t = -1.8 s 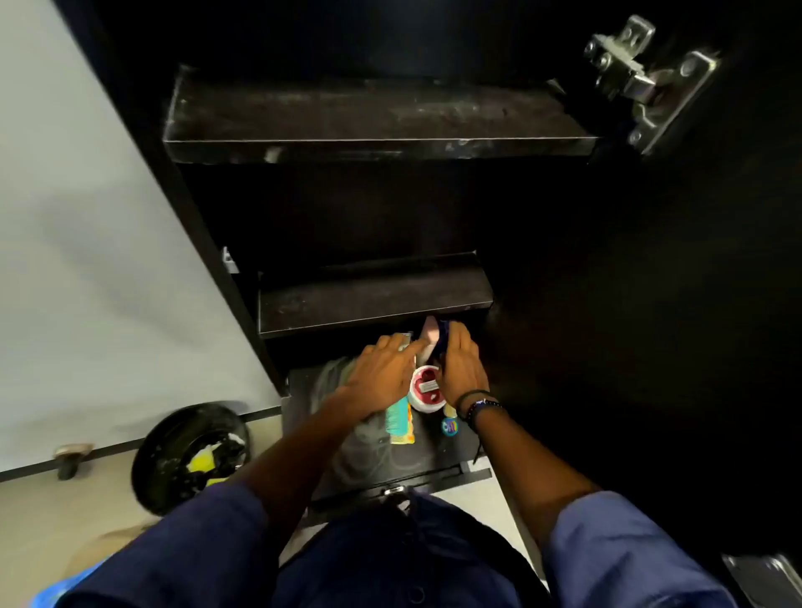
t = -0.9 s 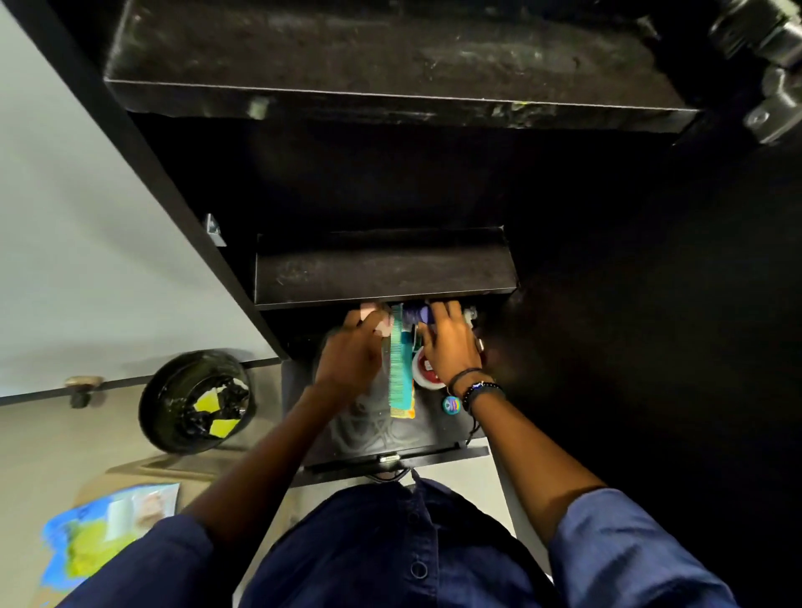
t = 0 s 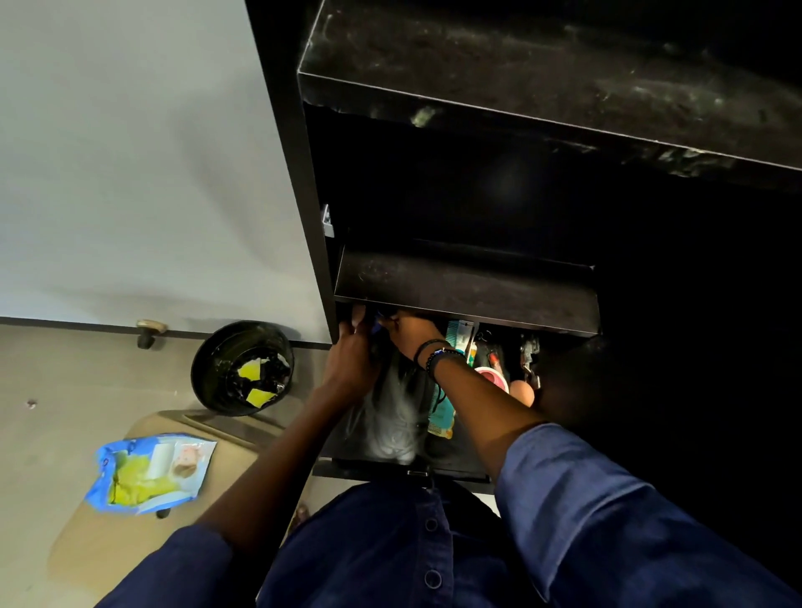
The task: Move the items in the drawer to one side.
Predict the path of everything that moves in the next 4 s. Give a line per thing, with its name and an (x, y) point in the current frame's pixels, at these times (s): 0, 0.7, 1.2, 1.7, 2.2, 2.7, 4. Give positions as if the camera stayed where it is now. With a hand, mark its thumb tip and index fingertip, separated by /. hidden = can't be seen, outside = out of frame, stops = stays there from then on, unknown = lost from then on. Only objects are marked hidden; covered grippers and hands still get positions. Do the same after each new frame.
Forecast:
teal comb with yellow patterned comb: (449, 389) (449, 389) (449, 374) (448, 377) (432, 398) (362, 395) (369, 374)
small white tube with teal cap: (459, 333) (459, 333) (459, 333) (459, 333) (459, 333) (459, 333) (434, 332)
left hand: (380, 348)/(373, 314) (370, 383)/(377, 327) (385, 452)/(402, 405) (376, 451)/(390, 419) (365, 467)/(375, 445) (313, 473)/(323, 445) (429, 366)/(429, 336)
right hand: (383, 318)/(387, 318) (406, 372)/(416, 351) (440, 408)/(479, 416) (432, 415)/(438, 423) (414, 438)/(418, 445) (346, 435)/(348, 442) (461, 365)/(462, 345)

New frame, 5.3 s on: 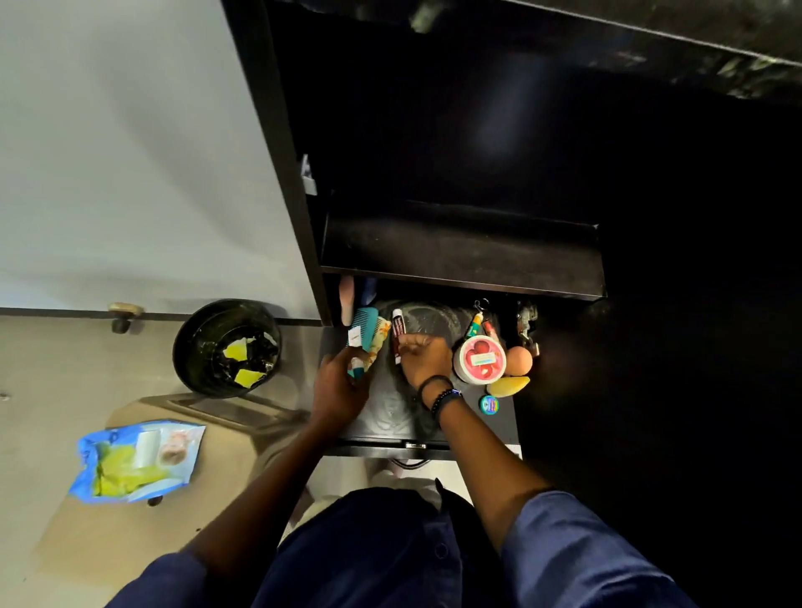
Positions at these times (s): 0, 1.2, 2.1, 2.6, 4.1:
small white tube with teal cap: (355, 347) (329, 345) stops
red and white tube: (399, 332) (354, 337) stops
round white jar with red lid: (481, 360) (470, 362) (352, 411) (366, 413) (376, 411)
left hand: (367, 377)/(365, 358) (343, 397)/(354, 365) (325, 439)/(325, 399) (328, 435)/(334, 395) (508, 369)/(525, 357)
right hand: (401, 350)/(393, 347) (462, 390)/(477, 330) (336, 442)/(366, 384) (351, 441)/(382, 383) (512, 414)/(510, 383)

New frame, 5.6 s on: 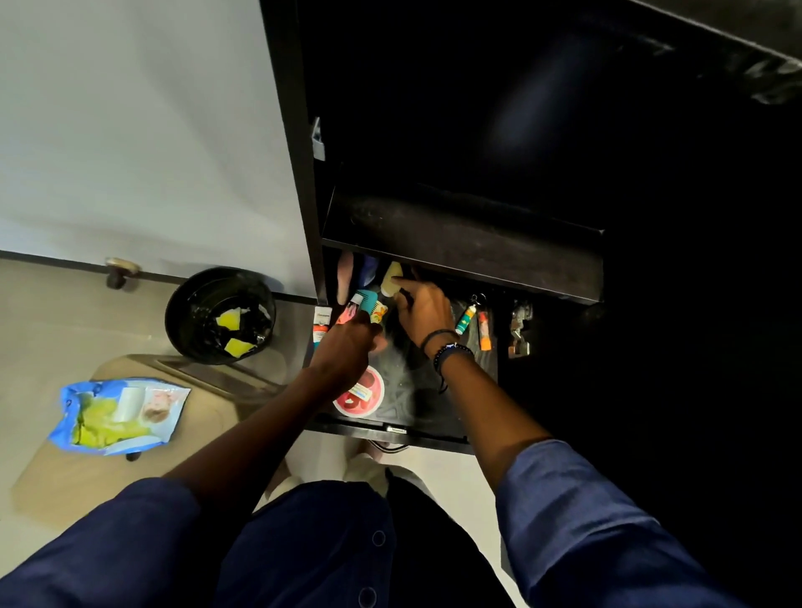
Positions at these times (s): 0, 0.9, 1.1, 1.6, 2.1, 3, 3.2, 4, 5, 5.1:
small blue-green balm jar: hidden (467, 395) (436, 363) (380, 307) (373, 314) stops
green and orange lip balm sticks: (475, 325) (475, 325) (475, 325) (475, 325) (468, 318) (447, 302) (447, 307) (331, 337) stops
left hand: (367, 342)/(378, 337) (371, 367)/(376, 321) (366, 359)/(369, 312) (348, 358)/(350, 309) (347, 367)/(355, 317) (341, 370)/(343, 322) (337, 374)/(337, 332) (306, 369)/(309, 342) (307, 388)/(328, 354) (308, 390)/(329, 350)
right hand: (403, 299)/(400, 285) (469, 407)/(465, 384) (431, 372)/(433, 359) (383, 313)/(390, 312) (451, 335)/(487, 325) (429, 307)/(437, 316) (429, 318)/(435, 323) (328, 330)/(332, 340) (331, 337)/(348, 330) (334, 338)/(350, 327)

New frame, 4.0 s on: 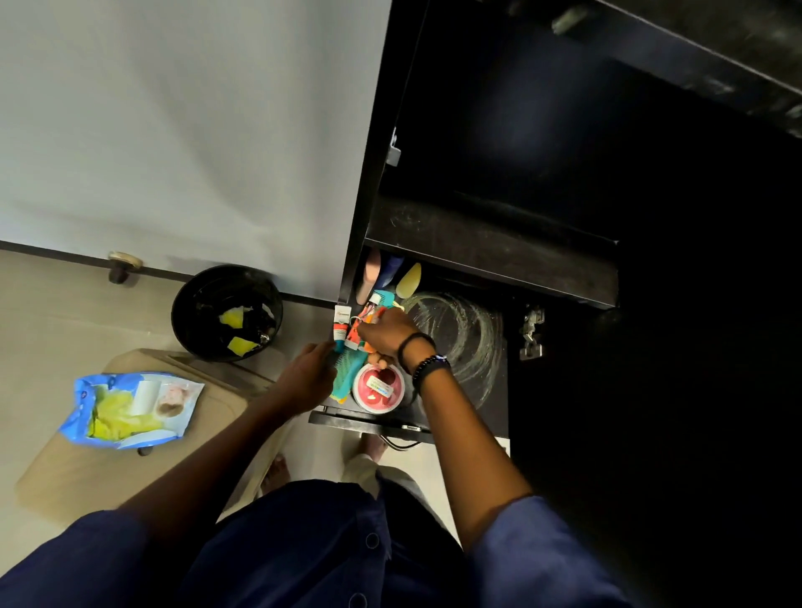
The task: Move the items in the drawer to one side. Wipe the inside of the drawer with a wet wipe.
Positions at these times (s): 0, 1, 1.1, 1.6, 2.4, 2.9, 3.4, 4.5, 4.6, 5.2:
yellow wet wipe: hidden hidden hidden hidden hidden (100, 417) (87, 421) (271, 401) (294, 398) (428, 394)
left hand: (332, 366)/(334, 340) (332, 384)/(351, 352) (332, 387)/(352, 348) (330, 385)/(354, 343) (150, 449)/(154, 408) (130, 448)/(119, 416) (97, 422)/(102, 418) (224, 402)/(202, 382) (254, 394)/(246, 376) (419, 382)/(424, 382)
right hand: (359, 327)/(364, 337) (359, 335)/(373, 329) (361, 336)/(375, 326) (359, 344)/(361, 341) (197, 425)/(186, 397) (191, 448)/(180, 410) (187, 451)/(187, 409) (294, 396)/(294, 386) (320, 389)/(320, 381) (434, 389)/(430, 377)

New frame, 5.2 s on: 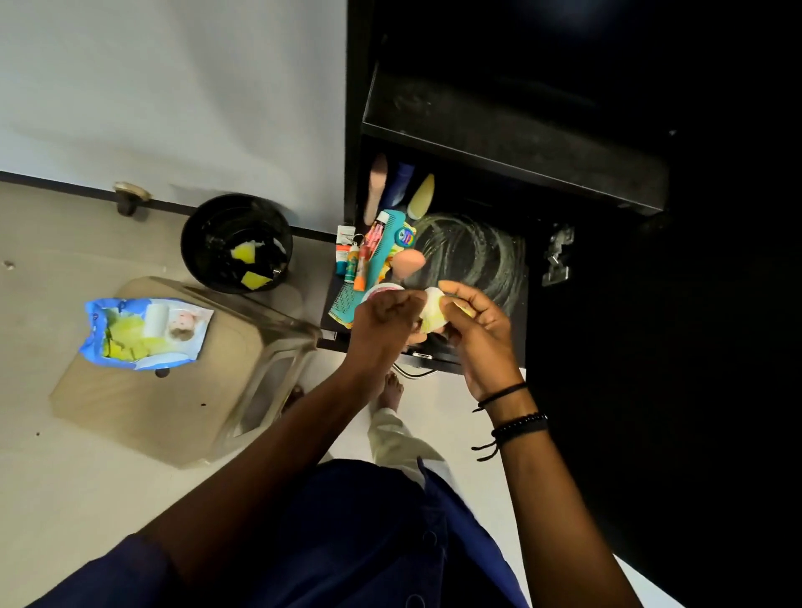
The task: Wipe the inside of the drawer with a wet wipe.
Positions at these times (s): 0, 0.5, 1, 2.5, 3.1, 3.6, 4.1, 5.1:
yellow wet wipe: (435, 310) (480, 322) (467, 342) (434, 326) (445, 279) (458, 300) (473, 323) (511, 259)
left hand: (426, 297)/(431, 297) (443, 322)/(452, 316) (439, 363)/(443, 360) (431, 356)/(435, 350) (429, 369)/(426, 342) (426, 376)/(427, 348) (418, 377)/(419, 346) (415, 376)/(417, 344)
right hand: (442, 306)/(438, 293) (482, 323)/(483, 310) (451, 370)/(450, 343) (441, 351)/(432, 332) (452, 313)/(447, 290) (449, 328)/(443, 316) (471, 343)/(454, 325) (485, 281)/(506, 253)

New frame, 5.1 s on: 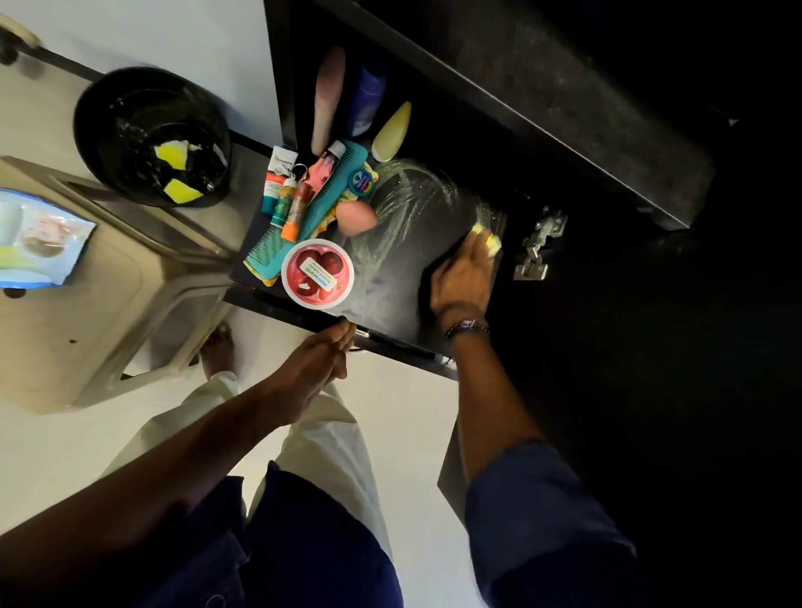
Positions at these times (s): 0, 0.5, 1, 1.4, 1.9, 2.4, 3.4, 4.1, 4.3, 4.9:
yellow wet wipe: (486, 239) (440, 318) (482, 277) (492, 259) (456, 242) (493, 229) (516, 198) (442, 209) (451, 164) (439, 186)
left hand: (341, 360)/(354, 320) (340, 365)/(354, 317) (339, 367)/(355, 317) (336, 361)/(353, 320) (318, 351)/(335, 311) (323, 326)/(341, 309) (316, 323)/(332, 311) (319, 314)/(329, 328) (310, 312)/(332, 319) (310, 313)/(328, 317)
right hand: (451, 260)/(483, 231) (432, 340)/(443, 301) (471, 316)/(485, 290) (464, 292)/(496, 252) (446, 280)/(465, 235) (454, 260)/(484, 230) (482, 225)/(500, 224) (428, 239)/(438, 201) (422, 216)/(440, 180) (423, 226)/(433, 181)

